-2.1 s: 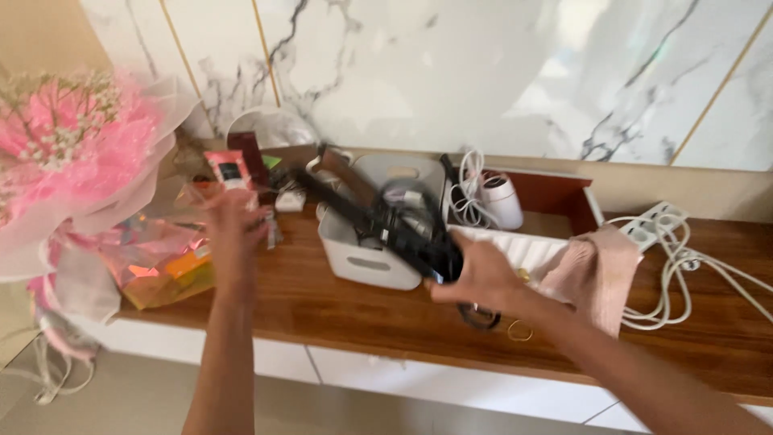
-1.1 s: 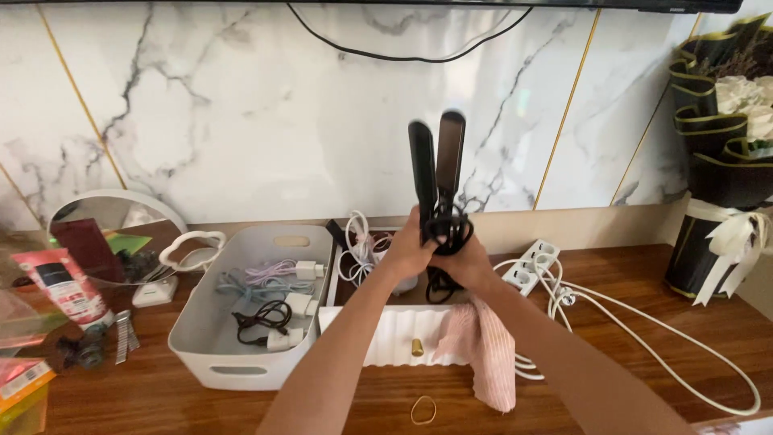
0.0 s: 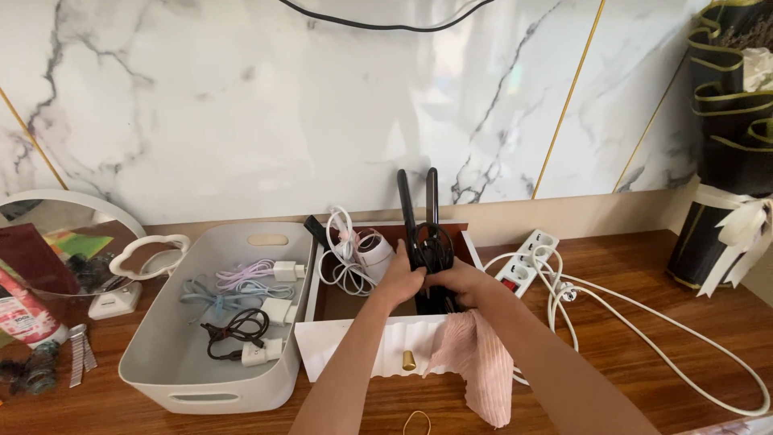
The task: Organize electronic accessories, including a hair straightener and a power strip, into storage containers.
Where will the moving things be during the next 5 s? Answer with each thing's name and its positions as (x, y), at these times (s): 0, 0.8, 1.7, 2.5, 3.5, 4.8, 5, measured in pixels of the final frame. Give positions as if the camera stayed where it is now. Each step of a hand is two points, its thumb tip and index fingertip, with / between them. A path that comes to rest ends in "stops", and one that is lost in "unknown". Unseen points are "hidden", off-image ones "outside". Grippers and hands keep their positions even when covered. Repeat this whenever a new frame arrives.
black hair straightener: (426, 242) (432, 237) (437, 265) stops
white power strip with cord: (525, 265) (525, 265) (537, 268) (541, 272) (576, 260) (562, 276) (567, 277)
left hand: (423, 269)/(401, 238) (460, 275)/(461, 230) (530, 323)/(521, 316) (519, 306)/(512, 307) (567, 257)/(556, 258) (519, 132)/(519, 138) (497, 80)/(518, 94)
right hand: (423, 288)/(422, 269) (545, 238)/(542, 232) (547, 313)/(564, 281) (586, 297)/(598, 291) (582, 265)/(573, 254) (635, 250)/(623, 241) (610, 273)/(598, 274)

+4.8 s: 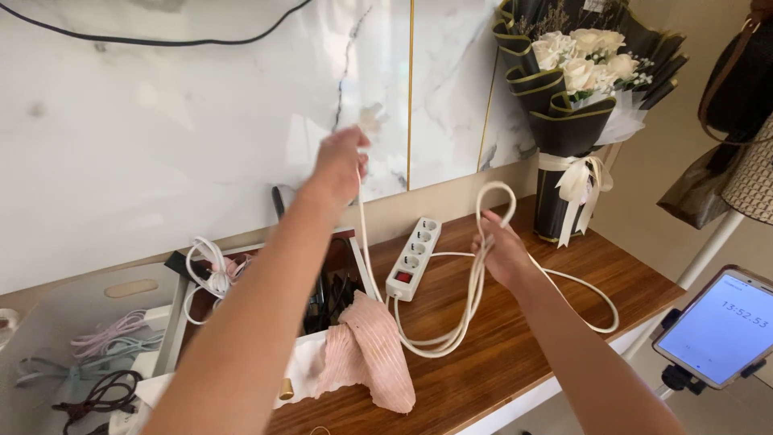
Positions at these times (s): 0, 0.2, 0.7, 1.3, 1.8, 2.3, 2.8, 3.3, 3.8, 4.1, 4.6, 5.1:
white power strip with cord: (413, 257) (409, 261) (323, 324) (259, 404) outside hidden outside (264, 351) outside (260, 381) (244, 395) (274, 368)
pink ribbed cloth: (367, 349) (367, 349) (367, 349) (363, 256) (221, 243) (257, 231) (276, 194) (249, 195) (240, 309) (300, 341) (297, 355) (298, 358)
left hand: (362, 132)/(366, 138) (317, 89)/(339, 99) (197, 148)/(215, 145) (194, 289)/(201, 254) (225, 330)/(205, 315) (256, 308)/(219, 304) (233, 260)/(219, 221) (206, 254)/(159, 201) (141, 234)/(135, 222) (65, 233)/(50, 241) (116, 264)/(100, 261) (60, 271)/(43, 256)
right hand: (479, 218)/(473, 212) (469, 242)/(464, 244) (392, 258)/(393, 266) (348, 219)/(353, 221) (189, 226)/(202, 228) (231, 193)/(211, 231) (306, 163)/(252, 174) (267, 175)/(233, 154) (218, 227)/(231, 194) (229, 338)/(226, 308) (215, 311)/(220, 280) (229, 314)/(224, 285)

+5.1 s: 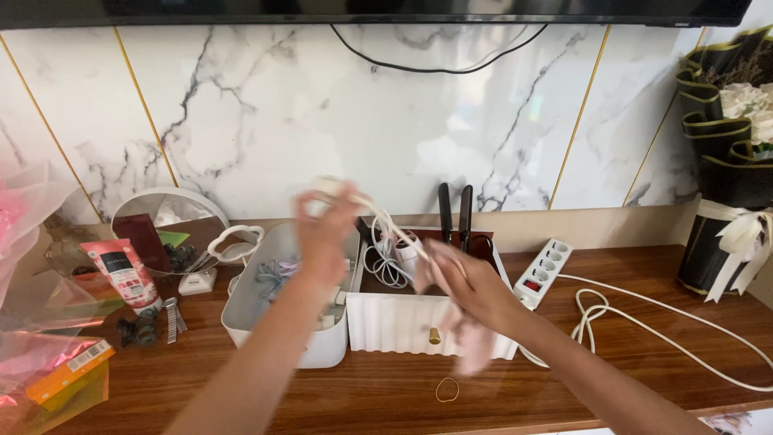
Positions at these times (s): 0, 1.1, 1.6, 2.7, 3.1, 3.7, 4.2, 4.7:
white power strip with cord: (542, 272) (544, 275) (550, 281) (573, 270) (584, 260) (564, 279) (546, 291) (519, 312)
pink ribbed cloth: (461, 314) (557, 302) (509, 238) (531, 234) (539, 287) (501, 255) (502, 260) (536, 254)
left hand: (351, 200)/(333, 191) (270, 204)/(265, 209) (478, 237)/(473, 224) (358, 162)/(362, 172) (351, 173)/(345, 185) (435, 228)/(455, 250) (474, 220)/(476, 223) (415, 208)/(427, 227)
right hand: (443, 257)/(431, 239) (539, 262)/(528, 249) (483, 213)/(465, 198) (562, 163)/(524, 171) (500, 270)/(490, 261) (498, 222)/(491, 235) (498, 223)/(486, 227) (535, 222)/(530, 231)

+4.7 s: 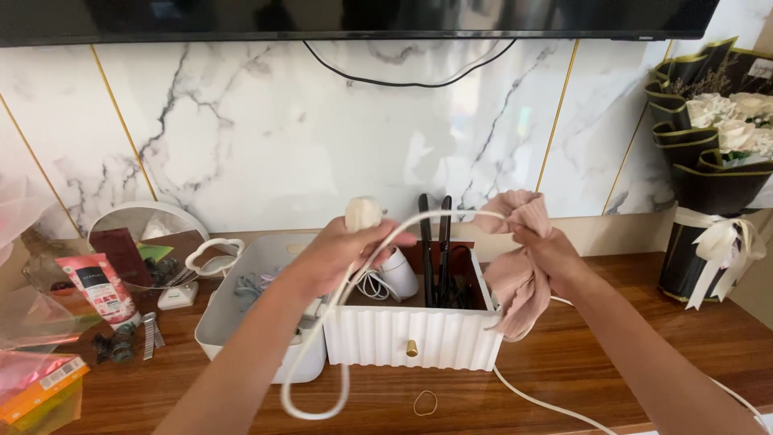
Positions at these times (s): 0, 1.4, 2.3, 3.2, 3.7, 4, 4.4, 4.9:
white power strip with cord: (498, 317) (535, 268) (531, 271) (537, 287) (541, 278) (544, 288) (542, 282) (524, 292)
pink ribbed cloth: (517, 260) (423, 260) (403, 268) (462, 252) (441, 279) (477, 295) (431, 259) (463, 276)
left hand: (394, 217)/(407, 235) (384, 218)/(385, 229) (405, 211)/(403, 234) (401, 216)/(401, 248) (363, 197)/(359, 221) (322, 189)/(321, 211) (393, 199)/(387, 212) (316, 172)/(318, 197)
right hand: (515, 229)/(511, 237) (434, 210)/(447, 237) (415, 210)/(419, 236) (478, 207)/(482, 229) (467, 231)/(465, 252) (496, 244)/(498, 267) (453, 207)/(461, 229) (484, 223)/(488, 254)

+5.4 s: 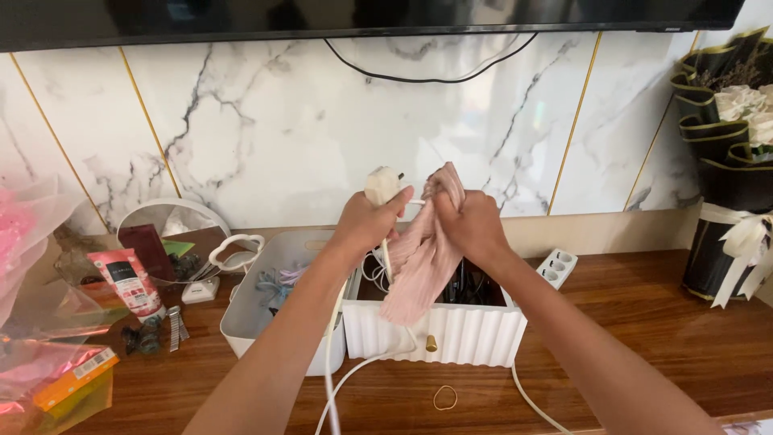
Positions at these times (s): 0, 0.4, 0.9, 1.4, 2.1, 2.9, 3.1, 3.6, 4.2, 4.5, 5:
white power strip with cord: (550, 273) (538, 285) (551, 278) (559, 268) (553, 270) (548, 269) (546, 269) (541, 292) (533, 305) (522, 305) (572, 305)
pink ribbed cloth: (423, 250) (477, 255) (458, 259) (437, 241) (429, 262) (438, 268) (446, 281) (487, 270) (476, 291) (486, 312) (552, 311)
left hand: (412, 192)/(400, 218) (347, 181)/(346, 211) (352, 173)/(357, 198) (425, 198)/(415, 223) (408, 205)/(404, 235) (426, 204)/(419, 230) (407, 209)/(401, 232) (399, 208)/(394, 240) (375, 179)/(372, 208) (352, 190)/(348, 215) (410, 208)/(404, 231)
right hand: (442, 194)/(453, 214) (505, 202)/(510, 229) (475, 202)/(481, 229) (438, 185)/(460, 202) (424, 198)/(438, 215) (445, 209)/(460, 236) (451, 222)/(467, 249) (496, 209)/(509, 241) (491, 228)/(496, 257) (494, 260)/(506, 285) (519, 243)/(520, 284)

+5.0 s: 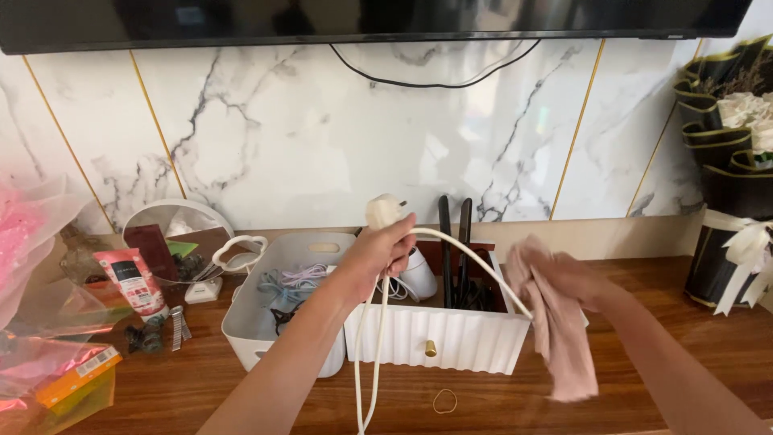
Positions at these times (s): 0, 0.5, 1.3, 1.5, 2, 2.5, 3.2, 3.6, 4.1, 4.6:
white power strip with cord: (575, 317) (559, 346) (600, 222) (544, 234) (410, 194) (374, 168) (363, 151) (394, 151) (403, 151) (401, 195)
pink ribbed cloth: (556, 320) (543, 292) (590, 250) (532, 256) (443, 331) (461, 231) (455, 247) (445, 309) (448, 314) (464, 284)
left hand: (412, 216)/(406, 239) (434, 240)/(423, 262) (442, 232)/(471, 259) (432, 210)/(472, 238) (404, 199)/(425, 203) (381, 193)/(389, 192) (373, 191)/(375, 178) (397, 198)/(386, 169) (404, 199)/(402, 172) (380, 217)/(408, 226)
right hand: (522, 251)/(523, 292) (528, 228)/(515, 258) (602, 202)/(598, 194) (533, 209)/(519, 208) (437, 318)/(413, 308) (481, 149)/(503, 97) (453, 204)/(445, 210) (427, 238)/(422, 227) (424, 254)/(434, 233) (457, 222)/(441, 197)

